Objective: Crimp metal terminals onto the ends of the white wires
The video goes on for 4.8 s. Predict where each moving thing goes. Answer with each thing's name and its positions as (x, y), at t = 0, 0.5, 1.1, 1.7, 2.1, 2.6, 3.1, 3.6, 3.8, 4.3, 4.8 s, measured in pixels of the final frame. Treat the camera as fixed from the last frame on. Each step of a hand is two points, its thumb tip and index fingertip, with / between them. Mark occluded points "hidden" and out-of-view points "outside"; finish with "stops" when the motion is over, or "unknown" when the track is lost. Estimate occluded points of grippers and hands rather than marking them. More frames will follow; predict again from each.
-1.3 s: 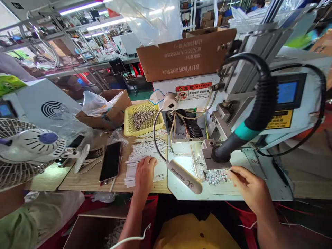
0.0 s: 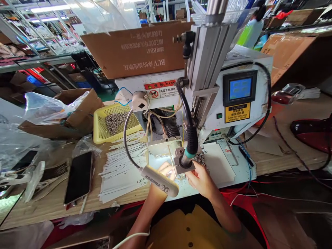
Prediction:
white wire: (170, 172) (171, 171) (130, 183) hidden hidden hidden hidden hidden hidden hidden hidden
white wire: hidden hidden hidden (134, 164) (171, 171) (170, 171) (170, 172) (132, 179) (131, 186) hidden hidden
white wire: hidden hidden hidden hidden hidden hidden hidden hidden hidden (131, 162) (171, 171)
left hand: (174, 169)/(175, 180) (174, 170)/(177, 181) (132, 178)/(136, 176) (135, 168)/(142, 163) (175, 168)/(175, 180) (174, 169)/(174, 180) (176, 169)/(177, 180) (136, 186)/(135, 178) (134, 183)/(137, 181) (131, 165)/(137, 165) (175, 170)/(177, 179)
right hand: (183, 168)/(184, 172) (184, 169)/(187, 178) (207, 154)/(207, 155) (192, 169)/(195, 175) (183, 167)/(188, 176) (184, 168)/(187, 175) (183, 167)/(186, 175) (208, 164)/(207, 167) (205, 166)/(206, 167) (203, 168)/(202, 167) (181, 167)/(187, 175)

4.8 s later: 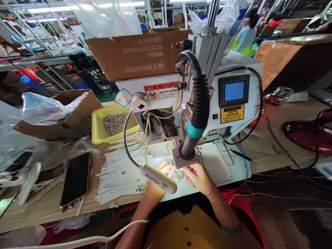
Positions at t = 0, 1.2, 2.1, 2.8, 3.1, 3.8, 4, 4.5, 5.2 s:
white wire: hidden hidden hidden (135, 162) (164, 168) (170, 171) stops
left hand: (173, 169)/(175, 178) (165, 173)/(172, 175) (129, 167)/(132, 166) (133, 168)/(141, 163) (162, 168)/(168, 170) (173, 169)/(176, 177) (173, 169)/(176, 177) (173, 169)/(177, 177) (173, 169)/(177, 174)
right hand: (180, 166)/(185, 175) (185, 174)/(184, 180) (201, 168)/(203, 169) (207, 168)/(206, 171) (198, 165)/(198, 171) (180, 167)/(186, 174) (181, 168)/(186, 174) (182, 169)/(184, 173) (182, 167)/(187, 175)

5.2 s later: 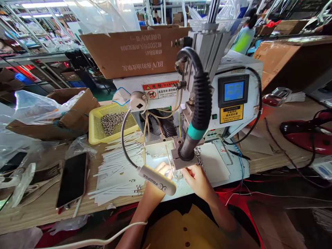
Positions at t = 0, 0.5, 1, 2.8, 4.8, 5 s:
right hand: (181, 168)/(185, 176) (180, 168)/(184, 174) (180, 167)/(184, 173) (186, 169)/(185, 176) (202, 168)/(204, 168) (204, 169)/(207, 167)

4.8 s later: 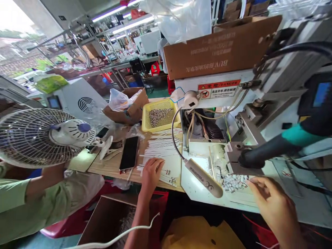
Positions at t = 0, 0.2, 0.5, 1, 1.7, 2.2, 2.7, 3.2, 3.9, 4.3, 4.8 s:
white wire: hidden (159, 152) (156, 149) (207, 172) (208, 171) (208, 171) (161, 161) hidden hidden hidden hidden
left hand: (163, 162)/(165, 161) (165, 156)/(166, 156) (159, 150)/(161, 150) (213, 171)/(214, 181) (213, 170)/(212, 181) (214, 171)/(215, 182) (164, 165)/(165, 161) (163, 159)/(165, 157) (169, 154)/(170, 153) (166, 154)/(166, 153) (164, 153)/(168, 151)
right hand: (250, 183)/(252, 183) (254, 185)/(257, 184) (249, 181)/(245, 181) (220, 170)/(225, 181) (221, 173)/(225, 178) (221, 173)/(226, 184) (256, 174)/(238, 162) (247, 170)/(234, 162) (271, 182)/(266, 184) (262, 186)/(262, 189) (271, 186)/(268, 183)

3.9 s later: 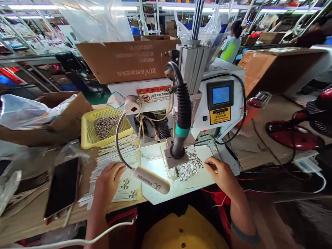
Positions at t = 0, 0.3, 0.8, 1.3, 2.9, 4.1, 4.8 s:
white wire: hidden hidden (110, 170) (161, 174) hidden hidden hidden
white wire: hidden hidden hidden hidden hidden (122, 168) (162, 172)
left hand: (122, 169)/(124, 168) (116, 171)/(117, 169) (114, 171)/(120, 167) (160, 173)/(167, 178) unknown
right hand: (206, 162)/(204, 165) (202, 167)/(203, 170) (206, 165)/(205, 164) (179, 169)/(181, 176) (184, 171)/(184, 178) (189, 168)/(191, 173) (173, 168)/(180, 176)

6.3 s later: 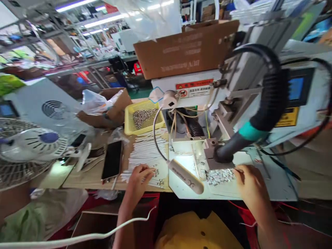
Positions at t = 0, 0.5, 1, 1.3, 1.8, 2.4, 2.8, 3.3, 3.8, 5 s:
white wire: hidden hidden hidden hidden (151, 152) (190, 168) (191, 169) (191, 169) (190, 169) hidden
left hand: (152, 171)/(154, 169) (150, 155)/(152, 156) (150, 154)/(152, 154) (152, 157)/(155, 158) (150, 157)/(157, 152) (193, 168)/(200, 175) (194, 167)/(196, 177) (194, 167)/(197, 178) (190, 171)/(196, 179) (151, 159)/(154, 159)
right hand: (234, 168)/(234, 171) (227, 175)/(226, 174) (225, 176)/(225, 181) (226, 177)/(226, 181) (223, 176)/(224, 181) (203, 167)/(208, 176) (203, 168)/(209, 176) (204, 167)/(207, 174) (206, 171)/(207, 179) (227, 175)/(225, 173)

